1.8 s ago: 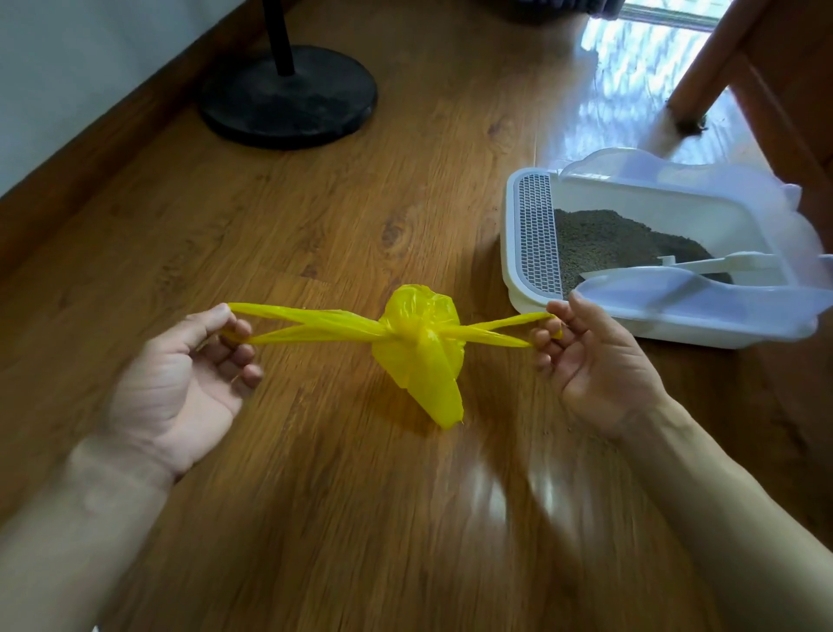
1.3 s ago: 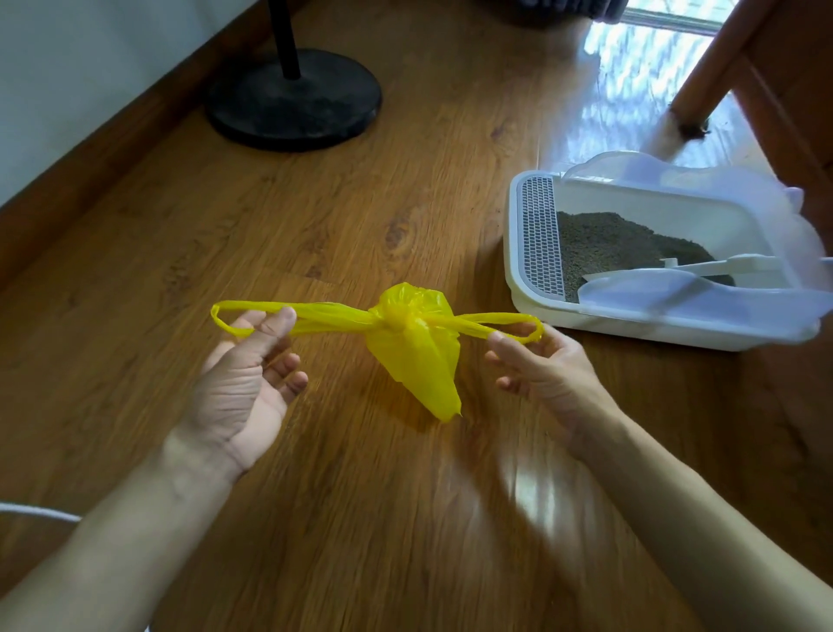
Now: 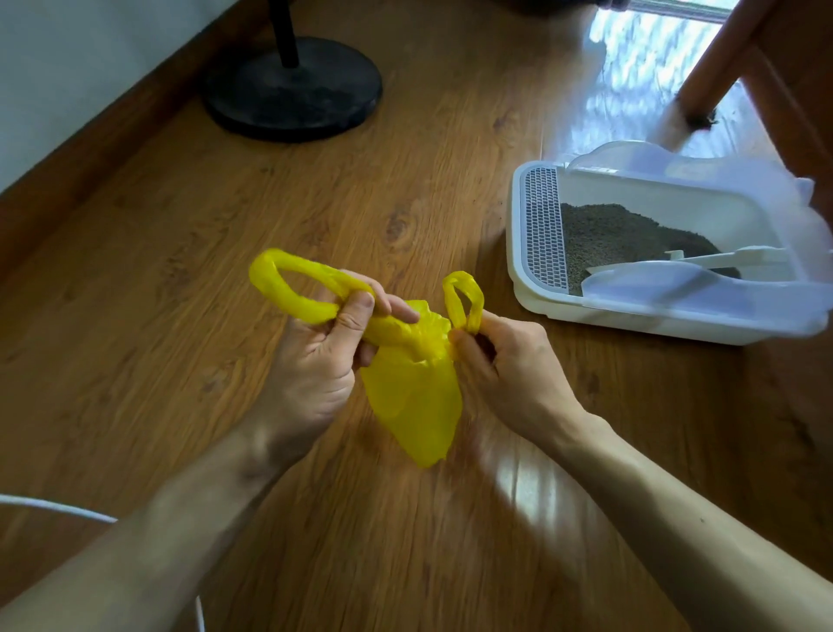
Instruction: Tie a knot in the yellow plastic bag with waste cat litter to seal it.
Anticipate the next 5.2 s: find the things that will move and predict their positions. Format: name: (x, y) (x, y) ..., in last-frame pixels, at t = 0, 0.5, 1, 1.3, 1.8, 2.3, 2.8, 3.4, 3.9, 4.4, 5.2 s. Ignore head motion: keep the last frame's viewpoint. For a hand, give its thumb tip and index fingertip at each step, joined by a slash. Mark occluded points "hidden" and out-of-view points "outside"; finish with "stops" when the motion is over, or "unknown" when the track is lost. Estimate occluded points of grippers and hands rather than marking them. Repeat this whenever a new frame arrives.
yellow plastic bag: (414, 381) (414, 375) (403, 397) (401, 412) (435, 447) (421, 427) (403, 407) (428, 416) (406, 372) (422, 384) (416, 386)
left hand: (374, 291)/(391, 313) (342, 337)/(337, 370) (377, 318)/(357, 349) (382, 371)/(358, 382) (431, 413)/(408, 395) (379, 336)/(406, 361) (376, 340)/(401, 342) (430, 389)/(417, 383) (417, 402)/(412, 389) (373, 388)/(355, 392) (307, 393)/(305, 388)
right hand: (457, 329)/(473, 354) (466, 350)/(492, 393) (421, 357)/(434, 367) (398, 367)/(394, 363) (411, 378)/(421, 370) (414, 378)/(424, 366) (408, 381)/(401, 354) (441, 375)/(451, 392) (419, 378)/(428, 370) (452, 361)/(475, 371) (483, 371)/(479, 365)

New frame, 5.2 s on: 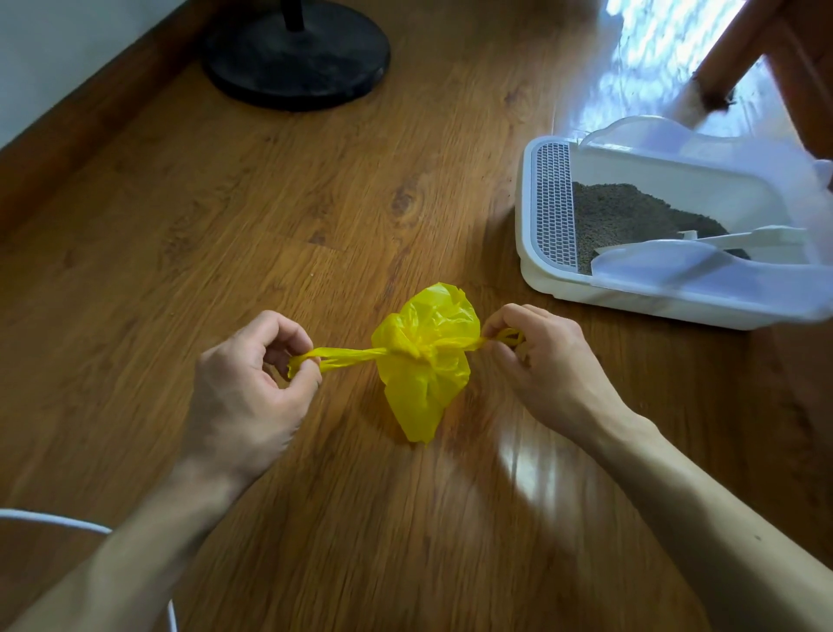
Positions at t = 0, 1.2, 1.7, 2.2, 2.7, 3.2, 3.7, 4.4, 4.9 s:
yellow plastic bag: (423, 358) (413, 376) (417, 378) (405, 379) (405, 380) (410, 387) (421, 393) (406, 411) (410, 434)
left hand: (313, 362)/(311, 356) (331, 325)/(335, 300) (312, 331)/(334, 292) (352, 335)/(338, 296) (325, 355)/(328, 329) (307, 356)/(322, 345) (392, 404)/(415, 366) (390, 340)/(391, 343) (393, 389)/(400, 392)
right hand: (491, 345)/(486, 340) (485, 322)/(470, 278) (497, 325)/(459, 273) (435, 347)/(444, 279) (437, 333)/(447, 338) (447, 311)/(423, 325) (460, 341)/(424, 326) (450, 355)/(434, 351) (398, 358)/(403, 363)

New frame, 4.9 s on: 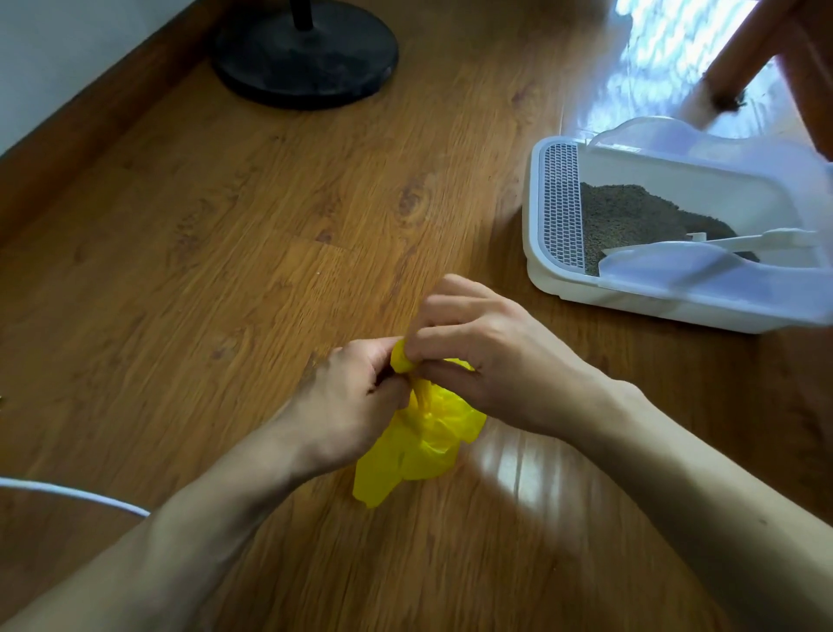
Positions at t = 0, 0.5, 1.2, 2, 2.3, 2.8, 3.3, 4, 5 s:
yellow plastic bag: (416, 433) (432, 443) (416, 420) (416, 424) (418, 412) (432, 444) (426, 440) (423, 406) (433, 397)
left hand: (400, 387)/(407, 390) (446, 399)/(444, 379) (410, 355)/(405, 350) (410, 372)/(418, 364) (411, 373)/(419, 366) (427, 387)/(424, 378) (396, 373)/(402, 363) (357, 356)/(350, 364) (387, 361)/(367, 349)
right hand: (406, 357)/(411, 362) (413, 379)/(428, 362) (444, 369)/(432, 360) (411, 391)/(436, 387) (421, 378)/(442, 377) (432, 374)/(452, 375) (425, 387)/(421, 372) (457, 357)/(475, 367) (443, 348)/(452, 355)

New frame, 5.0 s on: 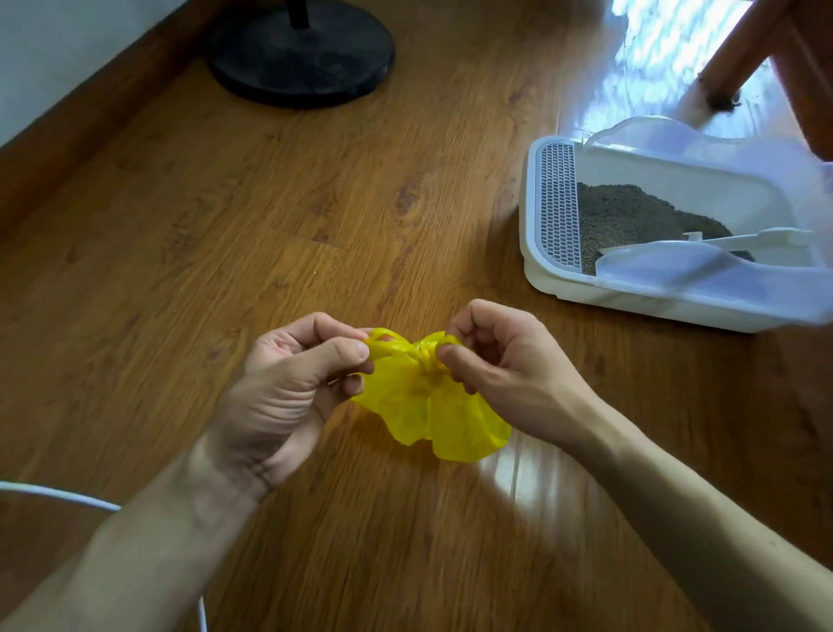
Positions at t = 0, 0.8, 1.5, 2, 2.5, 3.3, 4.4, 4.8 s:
yellow plastic bag: (429, 397) (422, 394) (436, 372) (428, 375) (443, 382) (436, 357) outside outside
left hand: (384, 362)/(363, 349) (374, 349)/(363, 356) (399, 307)/(382, 329) (399, 331)/(434, 305) (440, 351)/(437, 301) (438, 302)/(429, 303) outside outside
right hand: (440, 348)/(449, 355) (442, 360)/(450, 360) (462, 311)/(476, 326) (418, 332)/(420, 319) (454, 342)/(449, 341) (446, 313)/(468, 308) outside outside

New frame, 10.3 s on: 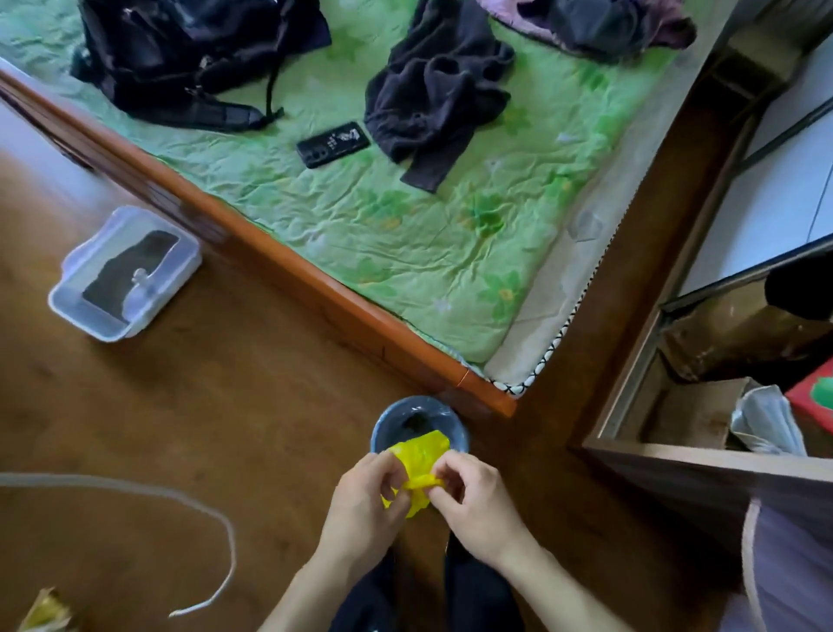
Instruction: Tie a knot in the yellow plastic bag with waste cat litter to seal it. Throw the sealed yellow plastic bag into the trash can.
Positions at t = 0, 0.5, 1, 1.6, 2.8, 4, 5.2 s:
yellow plastic bag: (416, 469) (420, 441) (411, 429) (406, 435) (406, 435) hidden hidden
left hand: (401, 497)/(401, 486) (415, 447)/(414, 446) (404, 437)/(403, 437) (397, 434)/(396, 427) (287, 307)/(255, 283) outside unknown
right hand: (428, 484)/(436, 485) (431, 439)/(434, 436) (415, 431)/(416, 430) (402, 431)/(397, 422) (425, 260)/(425, 224) unknown

